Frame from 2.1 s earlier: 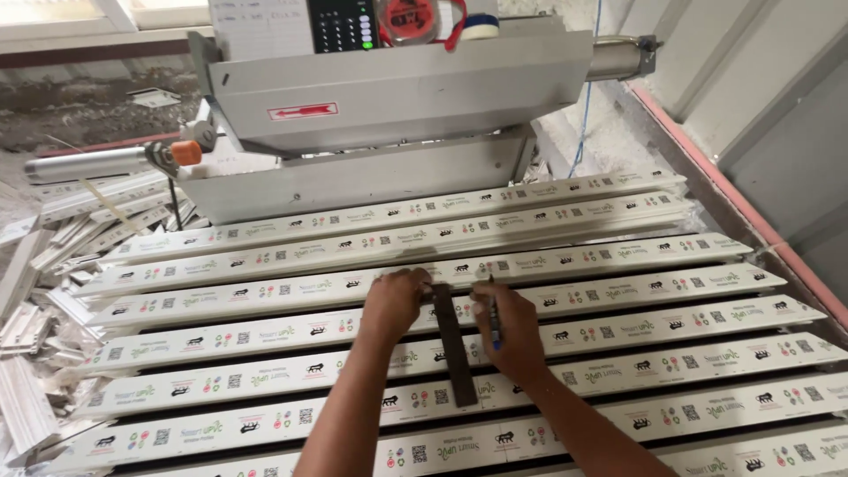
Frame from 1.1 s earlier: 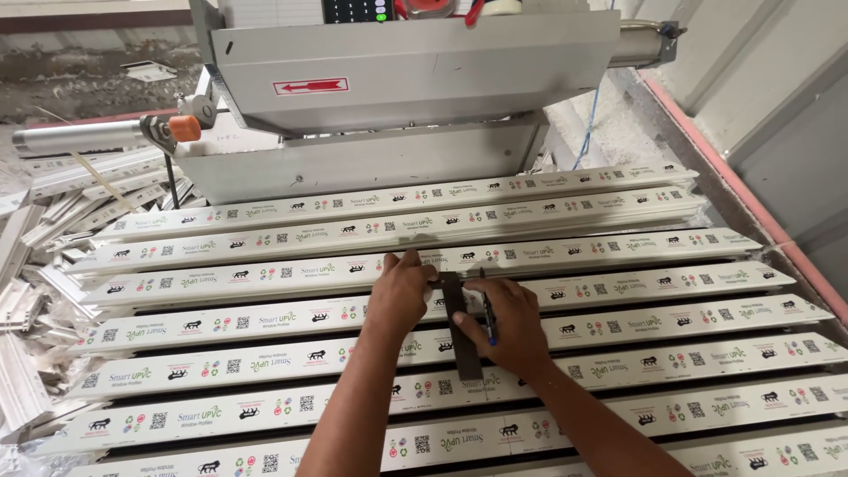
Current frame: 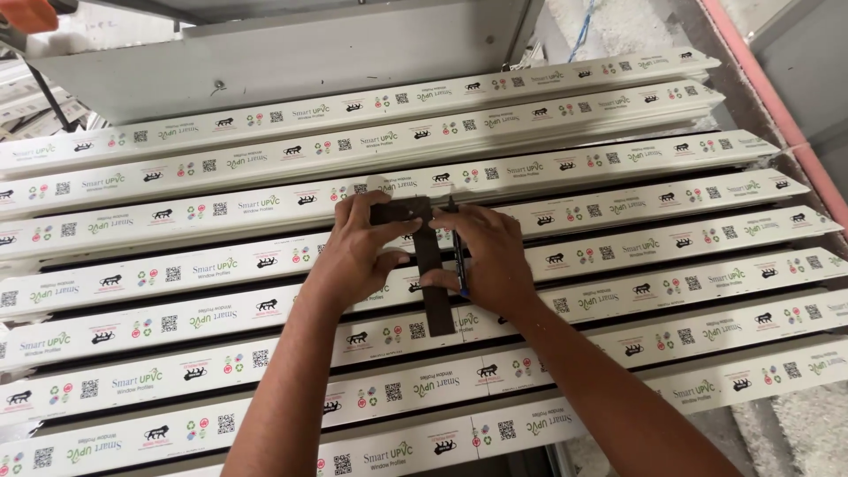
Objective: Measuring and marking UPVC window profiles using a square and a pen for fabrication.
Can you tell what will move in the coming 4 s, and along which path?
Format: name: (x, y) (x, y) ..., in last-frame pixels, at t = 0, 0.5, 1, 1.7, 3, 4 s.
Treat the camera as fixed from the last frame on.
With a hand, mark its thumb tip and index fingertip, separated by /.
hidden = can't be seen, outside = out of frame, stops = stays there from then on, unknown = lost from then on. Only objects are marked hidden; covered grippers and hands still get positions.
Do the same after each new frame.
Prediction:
blue marker pen: (458, 249) (457, 252) (524, 233) (460, 255) (475, 234) (478, 192)
right hand: (419, 287)/(436, 222) (418, 291)/(433, 225) (494, 225)/(496, 200) (423, 276)/(434, 229) (451, 234)/(453, 223) (446, 201)/(445, 199)

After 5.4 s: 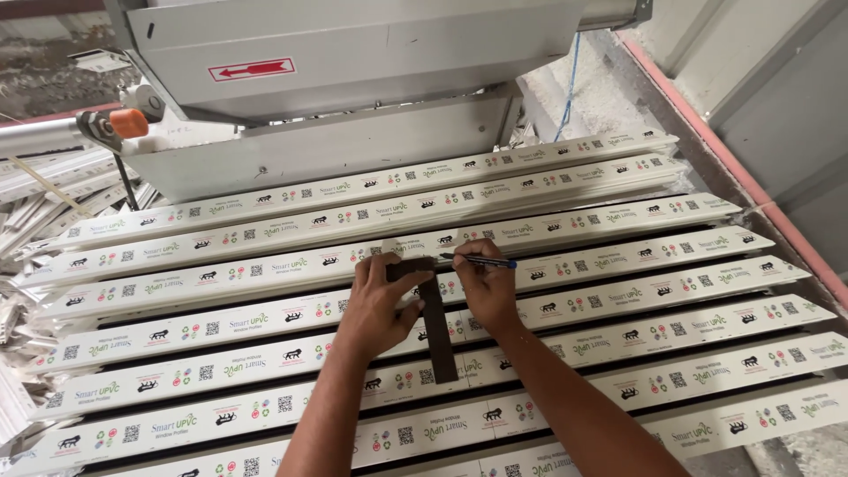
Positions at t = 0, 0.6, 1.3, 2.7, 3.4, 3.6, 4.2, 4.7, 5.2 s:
blue marker pen: (482, 260) (475, 263) (473, 265) (492, 262) (489, 270) (488, 268) (480, 272) (479, 275) (475, 283)
left hand: (411, 301)/(426, 273) (411, 312)/(428, 284) (408, 310)/(428, 283) (387, 294)/(398, 266) (403, 286)/(419, 274) (407, 288)/(424, 279) (404, 294)/(426, 284) (436, 307)/(424, 285) (435, 313)/(423, 285)
right hand: (456, 259)/(457, 256) (451, 265)/(452, 261) (451, 271)/(450, 268) (468, 257)/(468, 249) (459, 268)/(459, 264) (459, 267)/(460, 264) (454, 273)/(453, 270) (455, 276)/(452, 270) (452, 280)/(450, 277)

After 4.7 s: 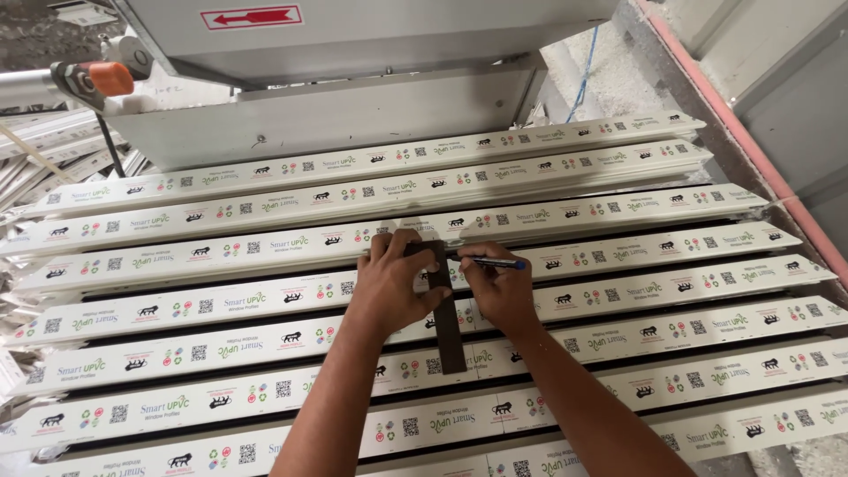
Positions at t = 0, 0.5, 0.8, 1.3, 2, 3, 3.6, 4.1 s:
dark metal try square: (444, 305) (441, 304) (439, 304) (439, 306) (408, 305) (433, 293) stops
blue marker pen: (490, 261) (485, 269) (492, 275) (478, 236) (491, 251) (489, 260) (486, 263) (473, 240)
left hand: (444, 293)/(432, 270) (442, 299)/(431, 269) (438, 300)/(427, 272) (438, 303)/(427, 273) (368, 282)/(388, 242) (428, 287)/(426, 254) stops
right hand: (464, 261)/(461, 254) (461, 266)/(459, 262) (473, 277)/(463, 279) (455, 254)/(454, 247) (464, 248)/(467, 245) (460, 264)/(462, 263) (458, 274)/(458, 272) (449, 260)/(448, 259)

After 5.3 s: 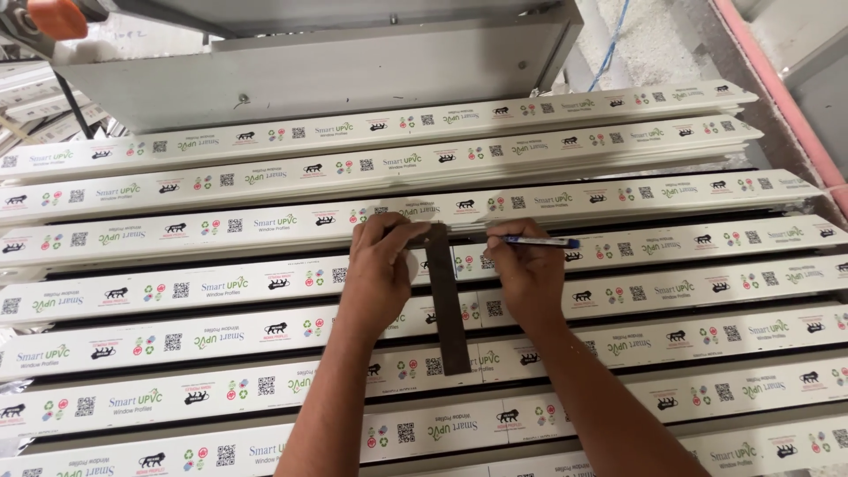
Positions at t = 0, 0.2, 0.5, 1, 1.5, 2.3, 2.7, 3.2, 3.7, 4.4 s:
dark metal try square: (445, 294) (445, 292) (442, 293) (425, 246) (433, 244) stops
blue marker pen: (533, 241) (530, 241) (523, 241) (525, 242) (527, 244) (499, 206) (494, 208) (488, 207) (487, 208) (493, 230)
left hand: (400, 257)/(429, 229) (406, 257)/(417, 221) (405, 249)/(411, 221) (392, 206)/(412, 178) (404, 211)/(420, 205) (427, 232)/(434, 205) (426, 231)/(432, 204) (426, 231)/(431, 207) (423, 232)/(427, 212) (424, 233)/(425, 213)
right hand: (493, 243)/(491, 236) (492, 238)/(491, 230) (489, 237)/(489, 230) (490, 238)/(489, 232) (491, 241)/(491, 236) (467, 204)/(464, 197) (467, 205)/(464, 200) (457, 207)/(454, 200) (456, 207)/(455, 199) (468, 227)/(457, 227)

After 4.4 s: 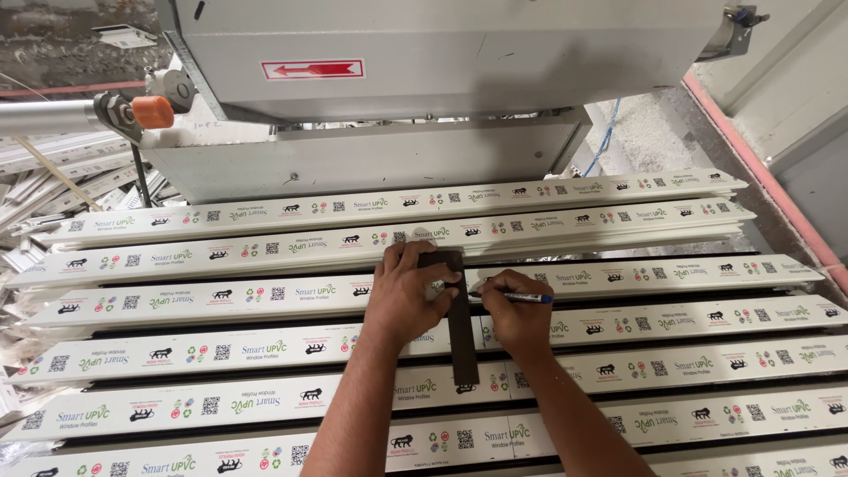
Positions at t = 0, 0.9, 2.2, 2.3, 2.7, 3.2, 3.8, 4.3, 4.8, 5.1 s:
dark metal try square: (460, 313) (457, 314) (423, 255) (422, 257) (422, 257) (427, 273) (429, 286) (418, 285) (422, 268) (421, 266)
blue marker pen: (514, 295) (497, 247) (509, 265) (509, 266) (508, 264) (515, 276) (491, 240) (476, 249) (489, 233) (484, 233)
white UPVC window profile: (407, 237) (407, 237) (407, 237) (407, 237) (407, 237) (405, 242) (402, 251) stops
left hand: (451, 297)/(452, 279) (450, 297)/(450, 280) (388, 225)/(407, 206) (389, 227)/(408, 208) (382, 236)/(406, 215) (397, 245)/(388, 225) (400, 256)/(391, 222) (398, 249)/(411, 225) (406, 255)/(414, 240) (422, 267)/(410, 236)
right hand: (491, 293)/(481, 292) (476, 265)/(476, 261) (482, 260)/(481, 253) (481, 260)/(481, 254) (482, 257)/(483, 248) (509, 254)/(506, 238) (486, 231)/(489, 222) (463, 235)/(462, 228) (465, 222)/(457, 215) (458, 228)/(456, 226)

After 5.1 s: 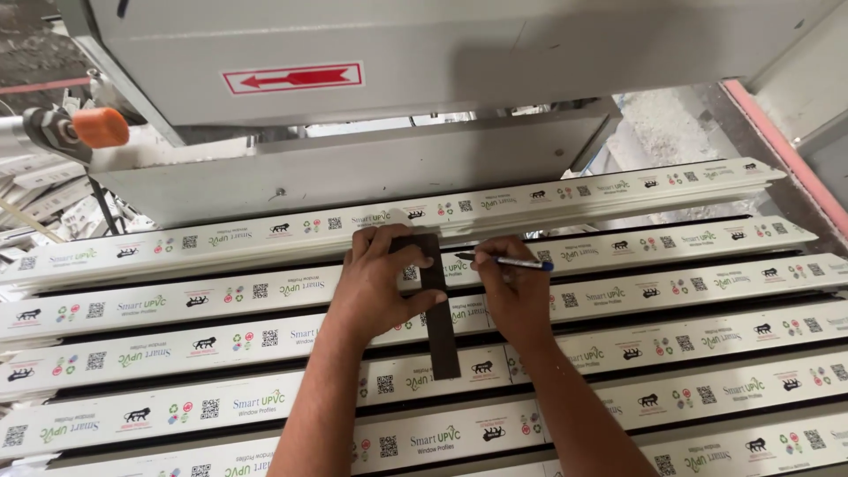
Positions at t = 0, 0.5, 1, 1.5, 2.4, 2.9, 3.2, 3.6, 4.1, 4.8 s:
dark metal try square: (437, 302) (438, 301) (437, 302) (435, 302) (434, 304) (416, 280) (421, 270) (428, 256) stops
blue marker pen: (509, 261) (507, 267) (498, 266) (480, 245) (512, 255) (519, 256) (524, 253) (528, 257) (528, 250) (527, 247)
left hand: (438, 303)/(423, 267) (437, 304)/(421, 266) (435, 304)/(420, 269) (434, 304)/(418, 272) (424, 295)/(419, 270) (371, 252)/(379, 225) (373, 246)/(385, 226) (383, 229)/(393, 199) (387, 237)/(389, 196) (400, 226)/(395, 203)
right hand: (478, 256)/(476, 253) (478, 268)/(476, 269) (468, 271)/(467, 274) (454, 257)/(453, 250) (480, 266)/(470, 264) (486, 249)/(484, 248) (491, 246)/(488, 244) (499, 243)/(496, 238) (499, 235)/(497, 232) (499, 234)/(496, 230)

